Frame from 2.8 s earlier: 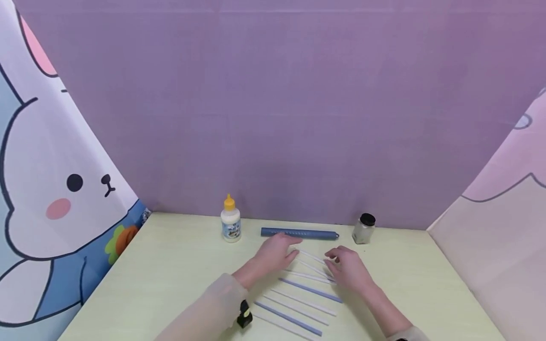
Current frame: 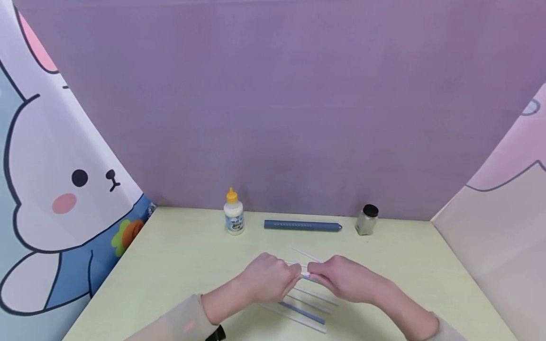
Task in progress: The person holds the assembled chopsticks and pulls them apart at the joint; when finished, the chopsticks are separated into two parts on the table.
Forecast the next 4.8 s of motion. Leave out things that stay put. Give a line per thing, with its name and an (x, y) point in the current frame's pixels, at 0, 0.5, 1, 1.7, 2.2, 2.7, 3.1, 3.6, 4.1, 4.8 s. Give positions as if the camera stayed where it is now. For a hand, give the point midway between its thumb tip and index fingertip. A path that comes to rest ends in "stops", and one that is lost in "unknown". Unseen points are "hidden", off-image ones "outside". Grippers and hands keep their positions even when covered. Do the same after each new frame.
white chopstick half: (291, 274) (293, 277) (271, 264) (228, 261) (226, 265) stops
white chopstick half: (320, 275) (322, 277) (343, 260) (397, 263) (399, 276) (394, 281) (393, 282) (394, 285) stops
white chopstick half: (334, 270) (334, 270) (334, 270) (334, 270) (334, 270) (334, 270) (334, 270) (334, 270) (334, 270) (325, 263)
left hand: (291, 279) (294, 283) (270, 274) (233, 263) (232, 264) (231, 264) (231, 263) (232, 266) (274, 252) (305, 257)
right hand: (315, 283) (319, 285) (338, 270) (388, 260) (391, 274) (387, 280) (386, 283) (386, 283) (353, 262) (323, 262)

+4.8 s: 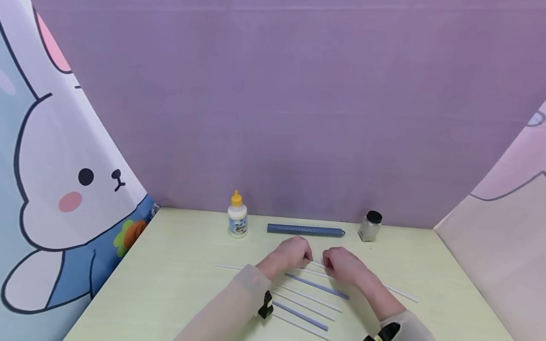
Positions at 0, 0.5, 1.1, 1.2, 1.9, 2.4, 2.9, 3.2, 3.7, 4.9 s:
white chopstick half: (310, 261) (295, 255) (286, 262) (286, 264) (288, 274) (289, 275) (290, 280) (292, 277) (291, 278) (278, 270)
white chopstick half: (329, 268) (321, 258) (312, 264) (312, 267) (315, 275) (318, 277) (319, 281) (322, 278) (321, 279) (340, 265)
left hand: (308, 261) (294, 259) (286, 270) (286, 272) (287, 278) (289, 280) (290, 285) (291, 285) (292, 281) (279, 276)
right hand: (326, 267) (315, 262) (304, 273) (305, 274) (310, 280) (312, 282) (314, 287) (316, 286) (312, 287) (336, 275)

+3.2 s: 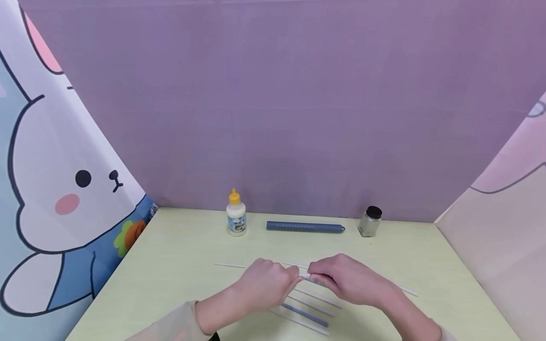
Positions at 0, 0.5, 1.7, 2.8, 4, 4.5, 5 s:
white chopstick half: (290, 276) (290, 276) (276, 268) (229, 276) (226, 275) stops
white chopstick half: (320, 277) (319, 277) (338, 263) (404, 291) (399, 300) (402, 304) (402, 304)
left hand: (290, 283) (291, 279) (278, 274) (231, 276) (226, 275) (275, 260) (300, 264)
right hand: (315, 284) (311, 285) (334, 273) (397, 291) (393, 294) (343, 266) (320, 267)

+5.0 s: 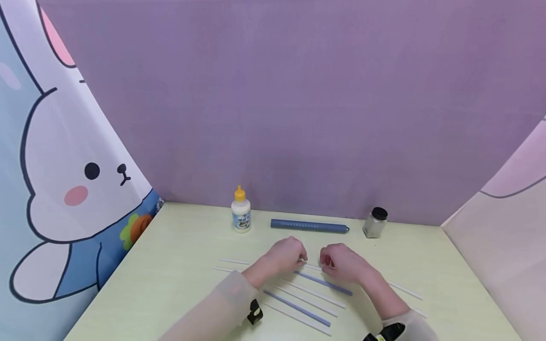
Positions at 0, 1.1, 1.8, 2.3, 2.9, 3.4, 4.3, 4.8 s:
white chopstick half: (302, 263) (292, 266) (295, 276) stops
white chopstick half: (326, 270) (321, 269) (325, 277) stops
left hand: (303, 263) (292, 271) (295, 279) (297, 279) (294, 281) (295, 284) stops
right hand: (323, 267) (313, 276) (319, 284) (320, 284) (318, 283) (320, 287) stops

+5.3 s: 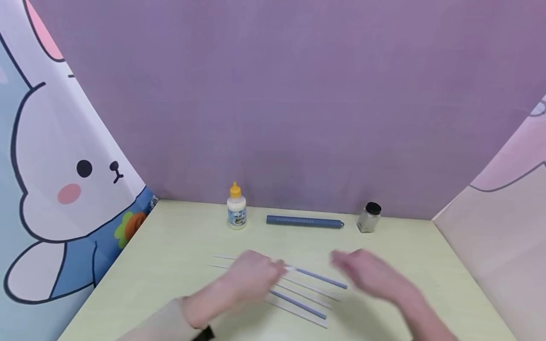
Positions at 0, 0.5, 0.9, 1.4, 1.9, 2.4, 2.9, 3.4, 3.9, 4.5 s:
white chopstick half: (257, 271) (226, 268) (221, 274) (222, 278) (223, 271) stops
white chopstick half: (365, 274) (401, 272) (404, 292) (400, 303) (401, 306) (407, 311) stops
blue chopstick half: (303, 272) (303, 272) (303, 272) (303, 272) (303, 272) (303, 272) (303, 272) (297, 270) (293, 265) (292, 261)
blue chopstick half: (332, 281) (332, 281) (332, 281) (332, 281) (332, 281) (332, 281) (332, 281) (328, 280) (324, 268) (321, 265)

